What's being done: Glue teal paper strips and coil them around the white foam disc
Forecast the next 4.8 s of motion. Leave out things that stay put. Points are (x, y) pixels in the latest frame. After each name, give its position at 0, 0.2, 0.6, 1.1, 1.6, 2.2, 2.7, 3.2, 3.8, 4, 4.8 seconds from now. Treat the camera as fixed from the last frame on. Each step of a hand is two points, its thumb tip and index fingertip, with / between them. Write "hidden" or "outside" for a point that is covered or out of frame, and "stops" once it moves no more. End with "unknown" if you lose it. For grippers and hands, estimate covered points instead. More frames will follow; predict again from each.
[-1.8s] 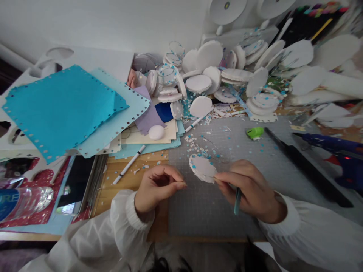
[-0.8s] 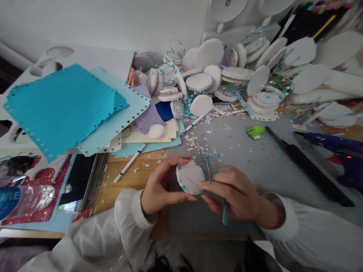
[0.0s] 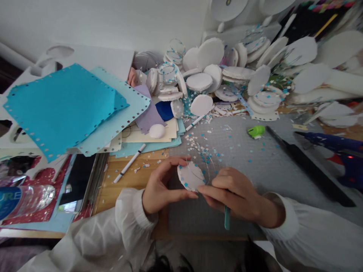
white foam disc with wire and teal dots: (191, 176) (191, 176) (191, 175) (179, 166) (180, 167) (181, 165) stops
teal tweezers: (227, 215) (226, 215) (224, 208) (253, 170) (241, 158) (241, 157) (232, 165) (233, 163) (246, 159) (252, 165) (253, 169)
left hand: (196, 201)/(188, 166) (196, 201)/(187, 166) (195, 199)/(186, 166) (185, 184)/(176, 163) (182, 181)/(182, 152) (184, 181)/(176, 148) (182, 175)/(171, 144) (185, 180)/(168, 151) (203, 203)/(206, 201) (214, 196)/(201, 176) (217, 198)/(206, 203)
right hand: (208, 195)/(200, 191) (209, 193)/(201, 192) (208, 191)/(202, 187) (264, 158)/(232, 154) (242, 146)/(232, 160) (224, 155)/(227, 151) (219, 167)/(219, 167) (221, 166)/(222, 167) (235, 161)/(239, 162) (240, 166)/(245, 167) (241, 171)/(243, 173)

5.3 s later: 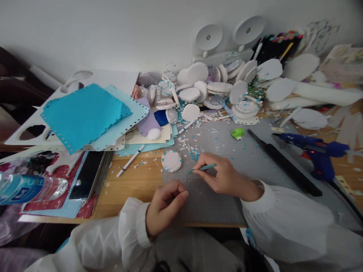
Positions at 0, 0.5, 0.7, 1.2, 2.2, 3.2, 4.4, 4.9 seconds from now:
teal tweezers: (203, 168) (208, 162) (212, 157) (214, 158) (214, 162) (209, 162) (183, 200) (183, 198)
left hand: (188, 191)/(183, 204) (194, 195)/(186, 204) (189, 187)/(184, 202) (190, 184)/(189, 201) (193, 181)/(200, 185) (189, 178)/(198, 189) (187, 179)/(190, 200) (186, 178)/(190, 199)
right hand: (197, 171)/(198, 172) (199, 165)/(201, 165) (206, 159)/(208, 159) (205, 163)/(207, 162) (208, 167)/(208, 165) (203, 165)/(205, 166) unknown

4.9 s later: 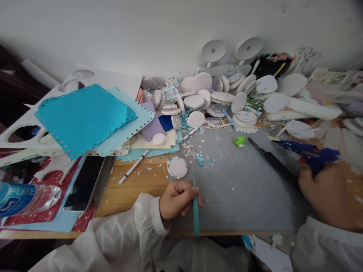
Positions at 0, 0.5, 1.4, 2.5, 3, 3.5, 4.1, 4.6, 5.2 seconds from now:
teal tweezers: (196, 206) (196, 202) (197, 200) (197, 202) (198, 206) (198, 205) (217, 214) (218, 178) (210, 179)
blue hot glue gun: hidden hidden (234, 164) (249, 155) (320, 162) (304, 158) stops
left hand: (200, 186)/(201, 207) (200, 186)/(200, 204) (203, 189)/(200, 211) (203, 189)/(199, 211) (203, 192)/(201, 212) (203, 191)/(204, 211) (197, 180)/(186, 209) (179, 190)/(186, 185) (179, 183)/(185, 177)

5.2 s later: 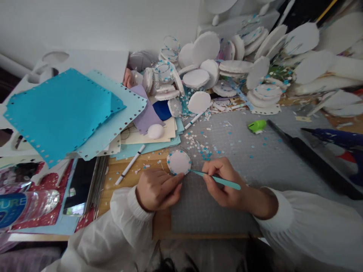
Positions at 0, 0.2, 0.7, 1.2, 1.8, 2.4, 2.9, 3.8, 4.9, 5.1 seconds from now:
white foam disc with wire and teal dots: (179, 162) (179, 162) (179, 162) (179, 162) (179, 162) (185, 176) (192, 198) (195, 208) (194, 205) (191, 194)
teal tweezers: (218, 180) (216, 182) (215, 184) (216, 176) (217, 161) (216, 163) (237, 165) (224, 176) (225, 175) (234, 163)
left hand: (180, 184)/(187, 177) (180, 184)/(187, 177) (180, 184)/(187, 177) (179, 184)/(186, 177) (178, 182)/(185, 177) (186, 188)/(186, 177) (181, 193)/(183, 195) (186, 207)/(189, 205) (186, 205)/(188, 202) (185, 198)/(185, 191)
right hand: (205, 179)/(208, 176) (205, 180)/(207, 178) (204, 182)/(206, 181) (205, 174)/(208, 173) (207, 161)/(211, 163) (210, 160)/(216, 165) (236, 160)/(237, 162) (220, 172)/(221, 174) (222, 171)/(225, 172) (231, 157)/(235, 162)

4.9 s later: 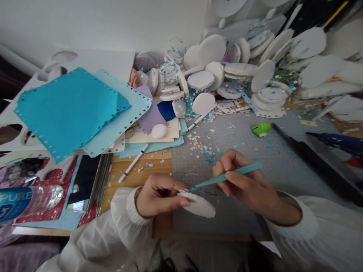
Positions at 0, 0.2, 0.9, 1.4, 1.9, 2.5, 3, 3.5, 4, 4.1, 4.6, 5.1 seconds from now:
white foam disc with wire and teal dots: (197, 205) (194, 194) (183, 166) stops
teal tweezers: (230, 175) (239, 164) (264, 143) (251, 153) (229, 161) (240, 165) (235, 165) (235, 168) (235, 167) (235, 168) (235, 168) (242, 162)
left hand: (190, 204)/(191, 201) (189, 197)/(189, 190) (187, 186)/(185, 173) (202, 229)/(189, 236) (223, 233)/(197, 231) (213, 193)/(213, 204) (215, 195)/(215, 206) (214, 191)/(217, 193) (211, 186)/(217, 192) (211, 186)/(218, 192) (212, 187)/(218, 192) (213, 192)/(218, 197)
right hand: (226, 171)/(229, 173) (236, 158)/(240, 163) (248, 141)/(256, 140) (233, 155)/(241, 152) (214, 161)/(219, 163) (225, 166)/(235, 168) (220, 163)/(227, 167) (230, 172)/(240, 167) (230, 170)/(239, 165) (230, 171)/(239, 166) (230, 172)/(240, 166) (238, 162)/(247, 158)

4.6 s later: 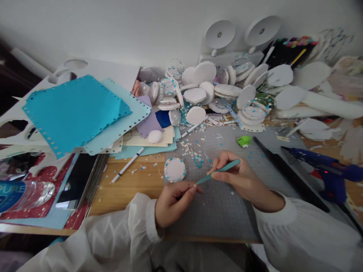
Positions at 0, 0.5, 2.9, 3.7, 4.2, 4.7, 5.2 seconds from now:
teal tweezers: (218, 172) (223, 166) (196, 220) (196, 214) stops
blue hot glue gun: (327, 167) (327, 167) hidden (238, 167) (236, 167) stops
left hand: (197, 188)/(203, 194) (198, 192)/(203, 199) (201, 200)/(203, 219) (204, 199)/(202, 223) stops
right hand: (213, 175)/(222, 171) (219, 166)/(228, 164) unknown

